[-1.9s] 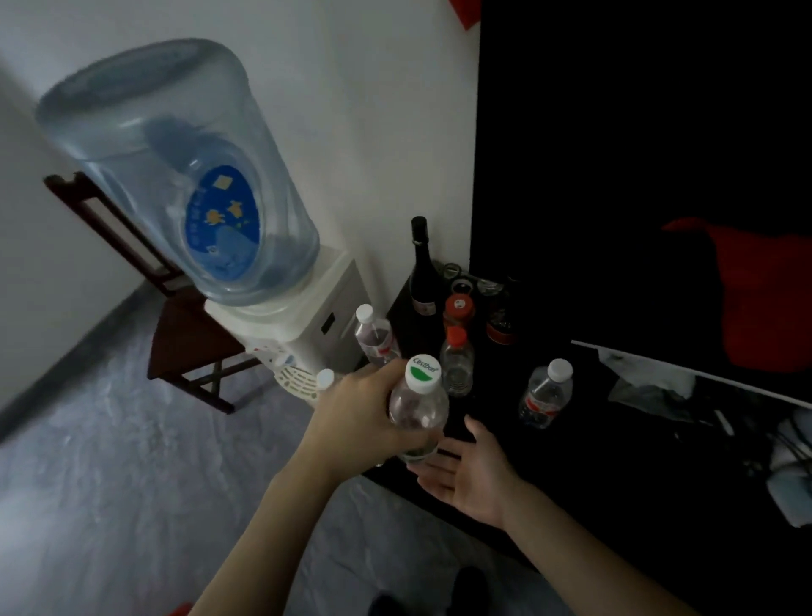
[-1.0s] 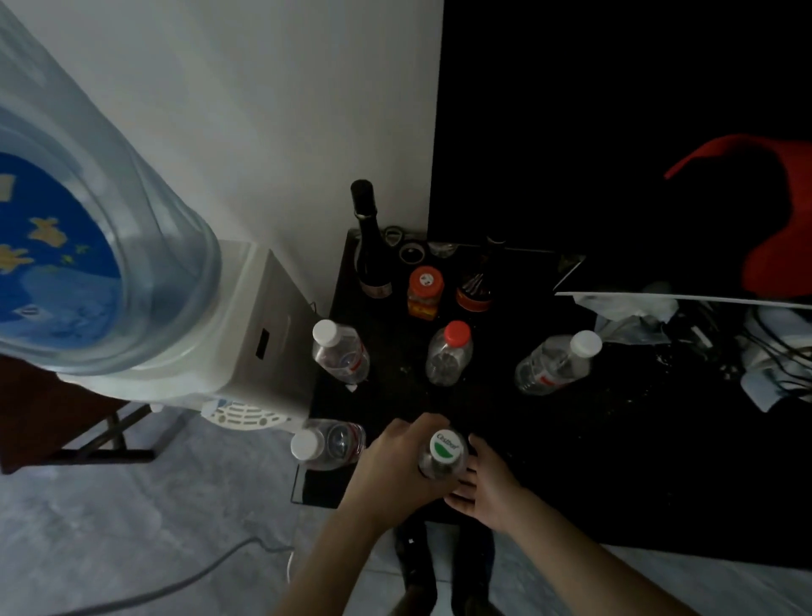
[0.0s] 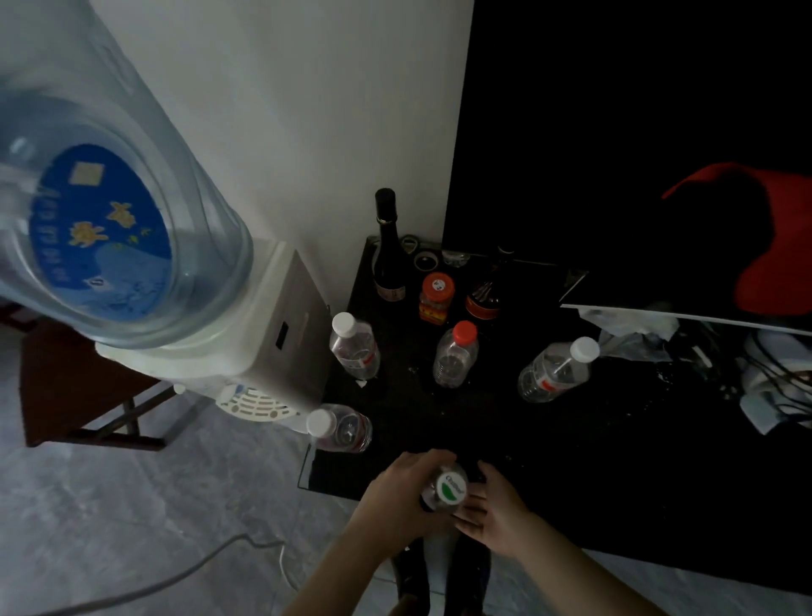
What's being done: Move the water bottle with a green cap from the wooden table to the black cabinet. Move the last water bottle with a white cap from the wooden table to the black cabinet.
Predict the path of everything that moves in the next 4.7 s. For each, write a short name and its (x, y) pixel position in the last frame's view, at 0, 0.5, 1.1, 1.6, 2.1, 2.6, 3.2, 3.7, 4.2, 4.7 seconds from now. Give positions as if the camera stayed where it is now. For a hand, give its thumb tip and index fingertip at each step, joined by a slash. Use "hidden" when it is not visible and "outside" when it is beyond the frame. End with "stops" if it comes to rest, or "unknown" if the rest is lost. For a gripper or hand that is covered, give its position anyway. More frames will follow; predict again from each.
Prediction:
left hand: (456, 514)/(457, 453) (421, 419)/(435, 377) (543, 269)/(526, 174) (761, 357)/(775, 238) outside unknown
right hand: (473, 462)/(450, 492) (487, 405)/(476, 427) (632, 268)/(654, 181) outside unknown

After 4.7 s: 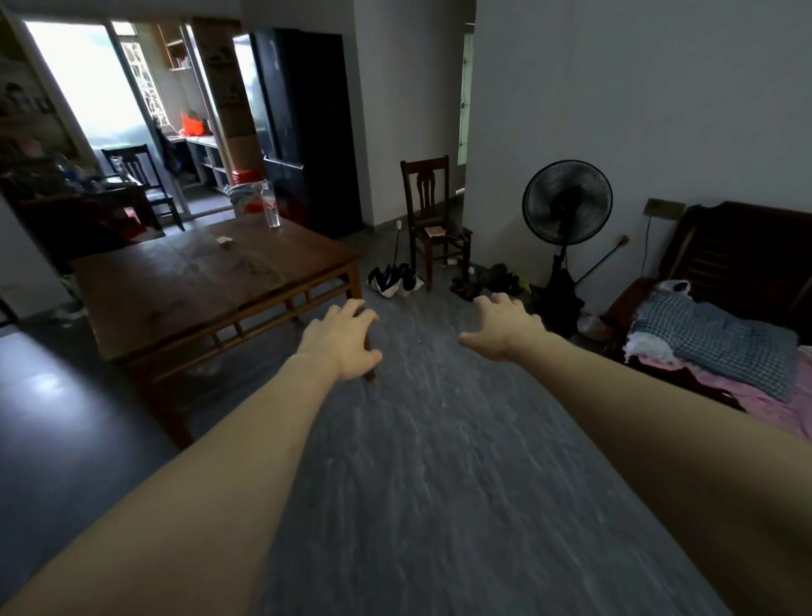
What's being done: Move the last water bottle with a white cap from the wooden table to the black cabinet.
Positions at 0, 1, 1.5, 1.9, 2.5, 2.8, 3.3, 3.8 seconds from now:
left hand: (379, 350)/(375, 315) (412, 219)/(409, 209) (405, 201)/(401, 195) (395, 188)/(392, 185) (370, 182)/(365, 179) (353, 181)/(343, 180) (313, 180)/(302, 180) (287, 192)/(281, 195)
right hand: (455, 336)/(477, 300) (447, 207)/(456, 196) (442, 186)/(448, 180) (425, 175)/(429, 172) (393, 163)/(393, 160) (370, 166)/(366, 164) (324, 170)/(319, 171) (285, 181)/(275, 184)

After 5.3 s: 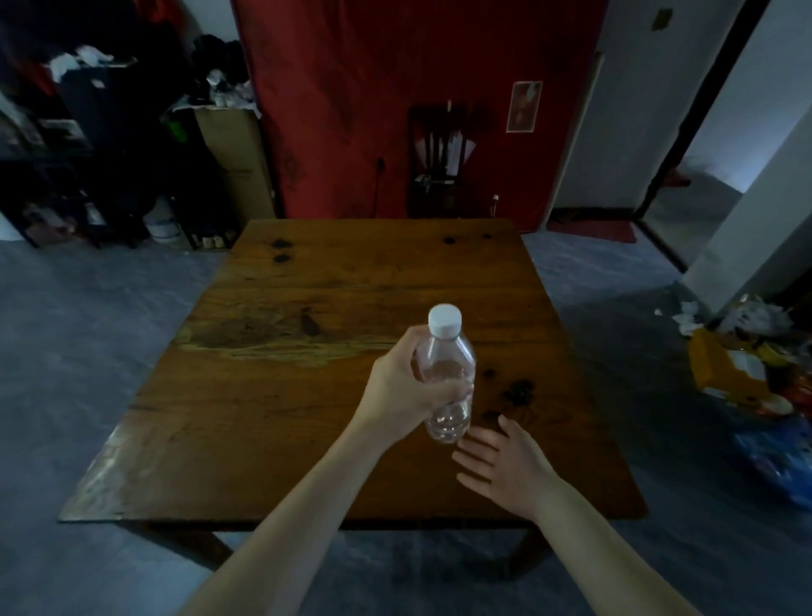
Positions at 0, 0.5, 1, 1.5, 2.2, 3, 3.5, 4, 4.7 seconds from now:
clear water bottle with white cap: (447, 377) (407, 380) (194, 374) outside outside outside outside outside outside
left hand: (469, 388)/(445, 334) (433, 391)/(404, 334) (199, 377)/(150, 324) outside outside outside outside outside outside
right hand: (493, 419)/(464, 434) (461, 428)/(426, 433) (294, 400)/(257, 424) outside outside outside outside outside outside

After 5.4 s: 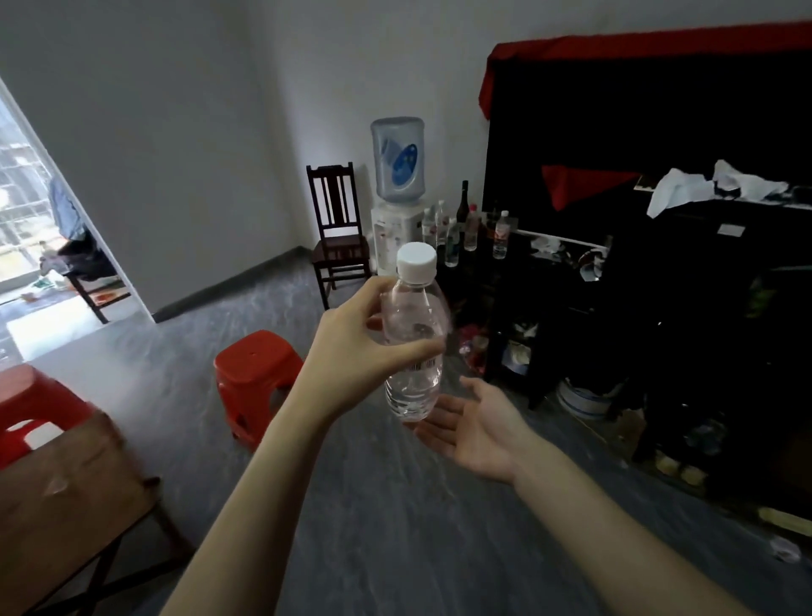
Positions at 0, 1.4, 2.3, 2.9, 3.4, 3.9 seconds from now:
clear water bottle with white cap: (415, 337) (390, 173) (467, 161) (479, 195) (486, 220) (494, 236)
left hand: (445, 343)/(419, 289) (397, 176)/(395, 162) (470, 163)/(474, 151) (479, 197)/(485, 192) (487, 222)/(491, 216) (496, 235)/(498, 233)
right hand: (456, 383)/(423, 406) (410, 213)/(395, 225) (485, 194)/(472, 202) (497, 229)/(486, 233) (495, 248)/(488, 253) (504, 251)/(495, 258)

